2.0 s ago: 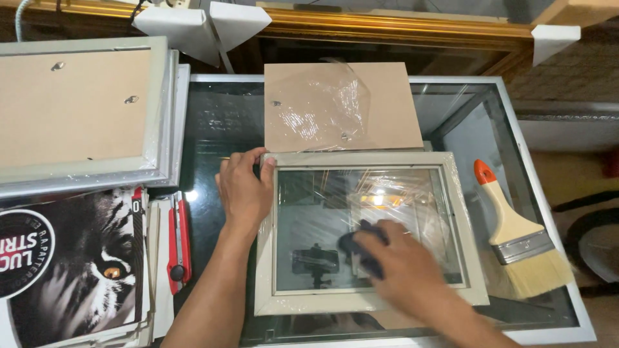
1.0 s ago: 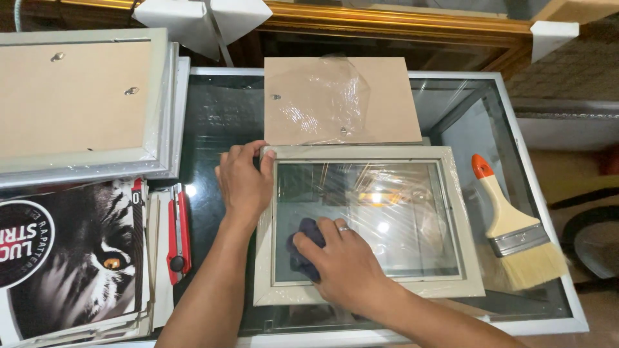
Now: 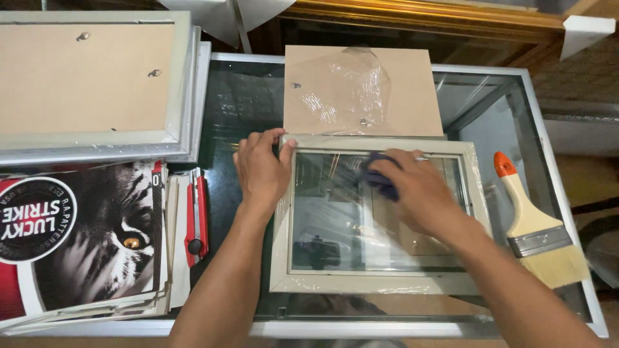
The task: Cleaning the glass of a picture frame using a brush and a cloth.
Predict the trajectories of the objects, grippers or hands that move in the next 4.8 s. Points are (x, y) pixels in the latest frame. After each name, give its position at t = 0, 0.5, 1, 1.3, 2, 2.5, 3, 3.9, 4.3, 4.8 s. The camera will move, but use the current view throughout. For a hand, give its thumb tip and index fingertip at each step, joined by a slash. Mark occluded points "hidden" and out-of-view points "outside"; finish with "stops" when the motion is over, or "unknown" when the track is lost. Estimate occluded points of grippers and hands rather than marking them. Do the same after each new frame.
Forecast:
dark blue cloth: (381, 174) (341, 177) (306, 208) (363, 241) (315, 250) (388, 238) (440, 228) (430, 204) (335, 193) (348, 176)
right hand: (400, 196)/(374, 167) (342, 194)/(334, 174) (312, 225)/(306, 202) (377, 263)/(353, 236) (324, 272)/(302, 238) (405, 274)/(376, 233) (464, 271)/(430, 217) (419, 232)/(418, 197) (334, 214)/(336, 172) (347, 203)/(349, 167)

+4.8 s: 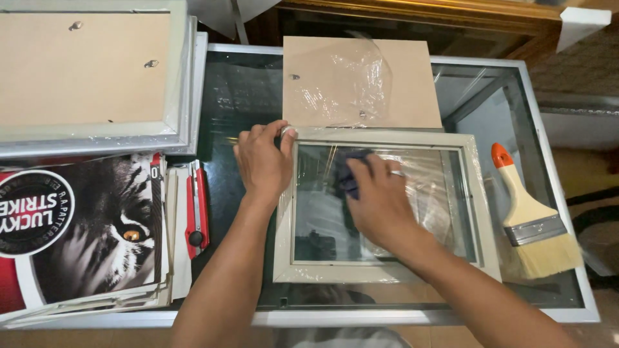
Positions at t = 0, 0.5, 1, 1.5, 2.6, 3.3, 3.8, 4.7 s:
dark blue cloth: (351, 170) (309, 192) (305, 163) (357, 165) (418, 254) (457, 244) (402, 234) (436, 175)
right hand: (349, 198)/(351, 161) (323, 214)/(305, 188) (313, 183)/(307, 157) (369, 189)/(367, 162) (421, 260)/(421, 252) (462, 244)/(456, 238) (410, 265)/(396, 230) (426, 192)/(439, 166)

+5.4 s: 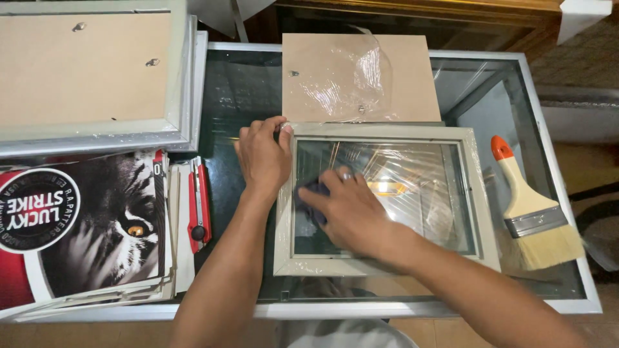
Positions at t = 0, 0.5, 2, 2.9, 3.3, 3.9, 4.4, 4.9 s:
dark blue cloth: (314, 201) (306, 157) (332, 217) (389, 171) (363, 156) (428, 160) (299, 191) (422, 159)
right hand: (325, 219)/(304, 194) (309, 171)/(302, 152) (339, 242)/(327, 216) (385, 190)/(384, 164) (355, 176)/(365, 148) (424, 179)/(426, 154) (308, 216)/(298, 178) (410, 178)/(420, 152)

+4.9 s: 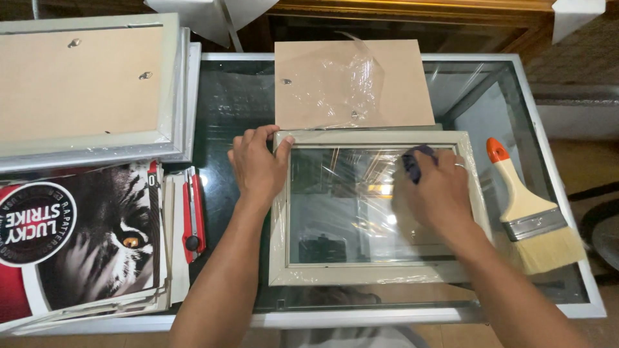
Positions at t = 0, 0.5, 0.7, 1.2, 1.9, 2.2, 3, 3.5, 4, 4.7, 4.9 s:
dark blue cloth: (417, 162) (301, 160) (303, 161) (300, 189) (310, 181) (304, 215) (318, 162) (320, 179) (310, 198) (348, 168) (345, 227)
right hand: (405, 182)/(415, 156) (311, 178)/(300, 152) (308, 180)/(301, 153) (312, 210)/(296, 184) (324, 193)/(303, 176) (321, 222)/(299, 218) (338, 172)/(310, 157) (343, 185)/(313, 176) (332, 207)/(307, 197) (361, 193)/(347, 172) (333, 259)/(315, 230)

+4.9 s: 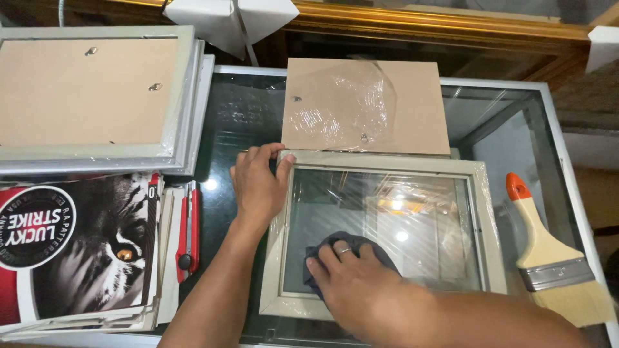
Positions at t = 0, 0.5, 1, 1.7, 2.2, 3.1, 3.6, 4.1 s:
dark blue cloth: (346, 259) (311, 250) (305, 222) (298, 227) (300, 226) (322, 199) (348, 220) (406, 210)
right hand: (331, 295)/(314, 260) (326, 263)/(302, 240) (323, 232)/(308, 204) (312, 238)/(296, 208) (314, 238)/(302, 208) (336, 199)/(313, 175) (368, 235)/(348, 194) (411, 225)/(424, 191)

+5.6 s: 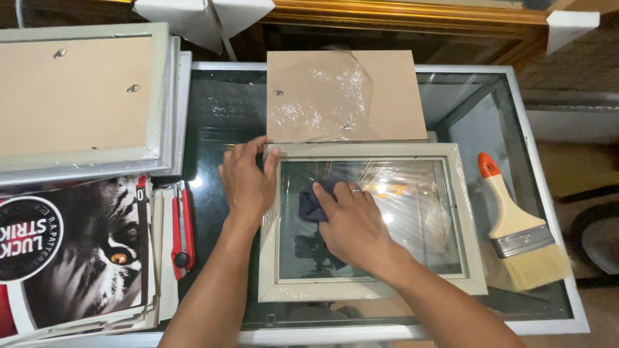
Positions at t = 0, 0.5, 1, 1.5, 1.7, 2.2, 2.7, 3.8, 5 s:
dark blue cloth: (318, 205) (360, 204) (365, 207) (302, 156) (302, 162) (393, 162) (377, 183) (322, 264) (384, 226)
left hand: (278, 152)/(267, 141) (365, 208)/(358, 168) (350, 207)/(357, 168) (296, 172)/(289, 147) (301, 183)/(290, 162) (399, 188)/(386, 185) (429, 180)/(427, 174) (306, 269)/(326, 271) (391, 252)/(397, 256)
right hand: (326, 222)/(320, 186) (367, 194)/(364, 170) (364, 191)/(375, 152) (456, 153)/(452, 133) (459, 165)/(448, 141) (452, 155)/(456, 136) (450, 156)/(448, 139) (436, 157)/(447, 156) (437, 153)/(447, 155)

